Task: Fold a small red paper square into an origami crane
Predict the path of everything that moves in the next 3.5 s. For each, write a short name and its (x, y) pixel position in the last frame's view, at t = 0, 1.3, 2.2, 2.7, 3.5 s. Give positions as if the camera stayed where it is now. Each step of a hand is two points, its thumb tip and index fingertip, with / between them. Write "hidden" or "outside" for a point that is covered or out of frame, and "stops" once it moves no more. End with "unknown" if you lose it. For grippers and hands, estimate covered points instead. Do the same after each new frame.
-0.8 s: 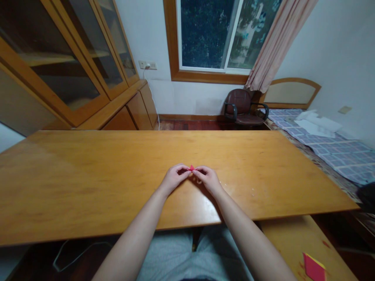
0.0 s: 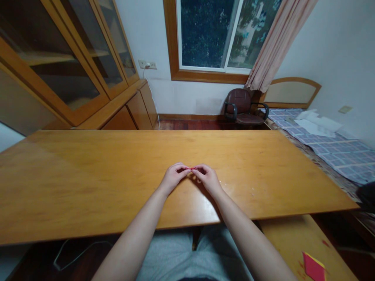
small red origami crane: (192, 169) (191, 170) (192, 169) (192, 168) (201, 162)
right hand: (193, 171)/(193, 171) (192, 172)/(192, 174) (193, 170)/(193, 172) (193, 172)/(193, 170) (203, 164)/(203, 164)

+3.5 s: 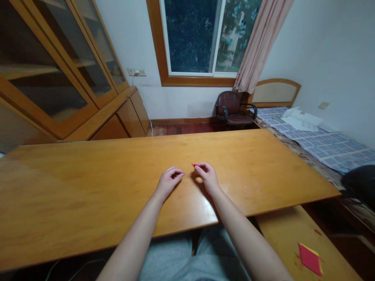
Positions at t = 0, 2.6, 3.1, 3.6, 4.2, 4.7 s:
small red origami crane: (194, 165) (303, 235) stops
stack of red paper squares: (309, 260) hidden hidden (325, 193) (189, 168) (188, 169)

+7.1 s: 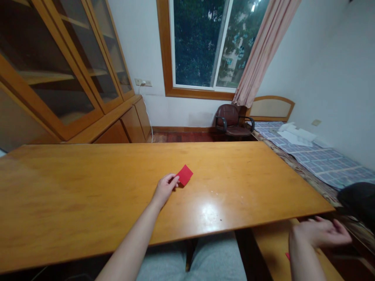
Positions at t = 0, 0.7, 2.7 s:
single red paper square: (185, 175) (183, 175) (121, 181)

